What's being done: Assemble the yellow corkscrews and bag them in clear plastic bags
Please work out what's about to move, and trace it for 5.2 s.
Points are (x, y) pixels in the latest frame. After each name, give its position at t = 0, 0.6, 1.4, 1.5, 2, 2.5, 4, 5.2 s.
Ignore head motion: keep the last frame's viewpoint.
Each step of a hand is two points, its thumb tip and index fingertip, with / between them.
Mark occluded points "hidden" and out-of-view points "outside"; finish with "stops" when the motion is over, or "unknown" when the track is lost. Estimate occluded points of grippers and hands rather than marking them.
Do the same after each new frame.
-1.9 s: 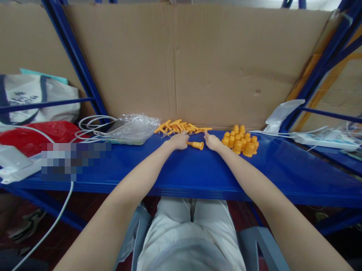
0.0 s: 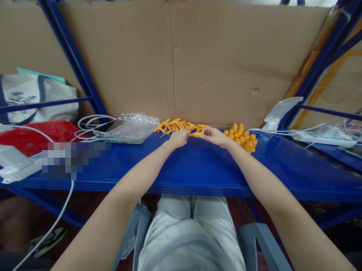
yellow plastic corkscrew sleeve: (199, 134) (200, 135) (209, 130) (210, 132) (212, 139) (212, 138) (212, 137) (214, 135)
left hand: (186, 137)/(190, 135) (191, 138)/(190, 138) (187, 133)/(189, 133) (187, 132)/(189, 133) (191, 131)/(193, 129) (192, 138)/(194, 132) (192, 142)/(195, 142) (192, 142)/(191, 134)
right hand: (199, 135)/(199, 134) (201, 137)/(196, 134) (210, 132)/(206, 128) (210, 133)/(207, 129) (213, 133)/(212, 133) (213, 133)/(211, 133) (213, 134)/(209, 130) (200, 144)/(197, 143)

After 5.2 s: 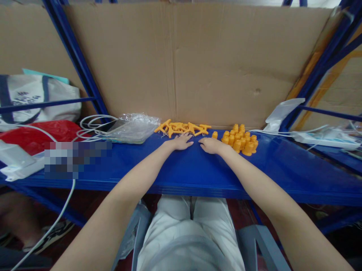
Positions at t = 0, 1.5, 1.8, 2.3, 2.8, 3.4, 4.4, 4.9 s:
left hand: (193, 142)/(192, 135) (127, 134)/(114, 131) (148, 128)/(138, 121) (186, 131)/(183, 122) (179, 136)/(183, 131) (177, 134)/(180, 132) (191, 131)/(194, 127) (190, 126)/(184, 123)
right hand: (201, 145)/(197, 144) (200, 145)/(196, 143) (200, 145)/(197, 143) (200, 145)/(196, 142) (200, 145)/(197, 142) (200, 146)/(195, 142) (202, 139)/(196, 132) (210, 138)/(209, 135)

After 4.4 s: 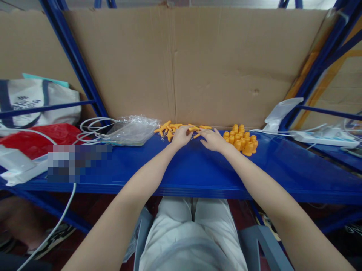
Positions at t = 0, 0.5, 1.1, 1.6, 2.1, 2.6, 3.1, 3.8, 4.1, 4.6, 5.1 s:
yellow T-handle corkscrew: (197, 135) (197, 135) (194, 139) (192, 141) (189, 137) (189, 136) (186, 134) (189, 140) (188, 138) stops
left hand: (191, 133)/(194, 128) (190, 127)/(184, 124) (191, 135)/(193, 129) (194, 145)/(195, 142) (192, 139)/(189, 139) (193, 138)/(191, 136) (187, 136)/(187, 136) (190, 142)/(188, 142) (190, 140)/(188, 139) stops
right hand: (202, 140)/(196, 133) (210, 139)/(209, 136) (206, 143)/(205, 138) (207, 143)/(205, 139) (213, 135)/(213, 131) (209, 138)/(207, 133) (208, 138)/(205, 134) (207, 143)/(207, 139) (209, 145)/(209, 140) (208, 139)/(204, 133) (209, 136)/(205, 129)

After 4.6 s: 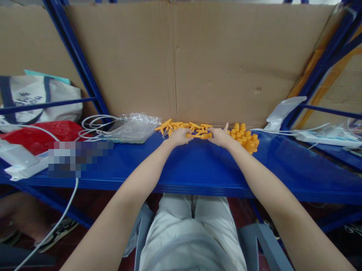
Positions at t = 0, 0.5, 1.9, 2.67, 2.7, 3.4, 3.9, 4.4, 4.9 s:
right hand: (209, 137)/(205, 131) (210, 135)/(206, 128) (208, 131)/(206, 128) (210, 122)/(209, 136) (211, 122)/(209, 136) (207, 127)/(204, 133) (206, 125)/(206, 136) (203, 132)/(203, 130) (203, 131)/(203, 133)

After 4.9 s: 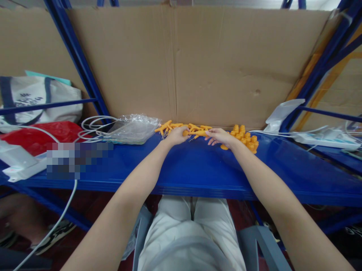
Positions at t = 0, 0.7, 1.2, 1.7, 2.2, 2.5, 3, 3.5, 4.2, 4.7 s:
yellow plastic corkscrew sleeve: (202, 133) (201, 134) (202, 134) (201, 135) (201, 135) (201, 135) (214, 125) (214, 131) (214, 137) (214, 139)
yellow T-handle corkscrew: (187, 133) (186, 133) (187, 133) (187, 134) (187, 134) (187, 134) hidden hidden (198, 143) (199, 144)
left hand: (188, 136)/(189, 132) (189, 137)/(189, 134) (189, 137)/(190, 133) (191, 137)/(190, 133) (191, 135)/(190, 134) (191, 135)/(190, 134) (196, 143)/(198, 138) (198, 143)/(197, 146) (192, 144)/(198, 145) (188, 136)/(187, 137)
right hand: (203, 132)/(203, 135) (203, 133)/(203, 136) (204, 132)/(204, 136) (204, 133)/(203, 137) (203, 134)/(203, 138) (204, 133)/(203, 137) (212, 128)/(214, 123) (213, 133)/(214, 129) (216, 137)/(213, 134) (217, 137)/(214, 135)

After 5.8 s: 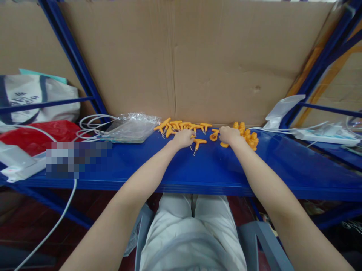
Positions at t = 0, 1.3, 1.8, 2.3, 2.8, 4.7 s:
yellow T-handle corkscrew: (199, 142) (199, 142) (199, 142) (199, 142) (199, 142) (193, 135)
left hand: (191, 137)/(194, 136) (188, 141)/(190, 139) (183, 132)/(185, 132) (184, 137)/(185, 133) (185, 136)/(188, 130) (192, 136)/(192, 135)
right hand: (222, 135)/(219, 133) (218, 141)/(216, 137) (217, 142)/(216, 138) (217, 141)/(216, 138) (215, 145)/(212, 142) (219, 140)/(213, 137)

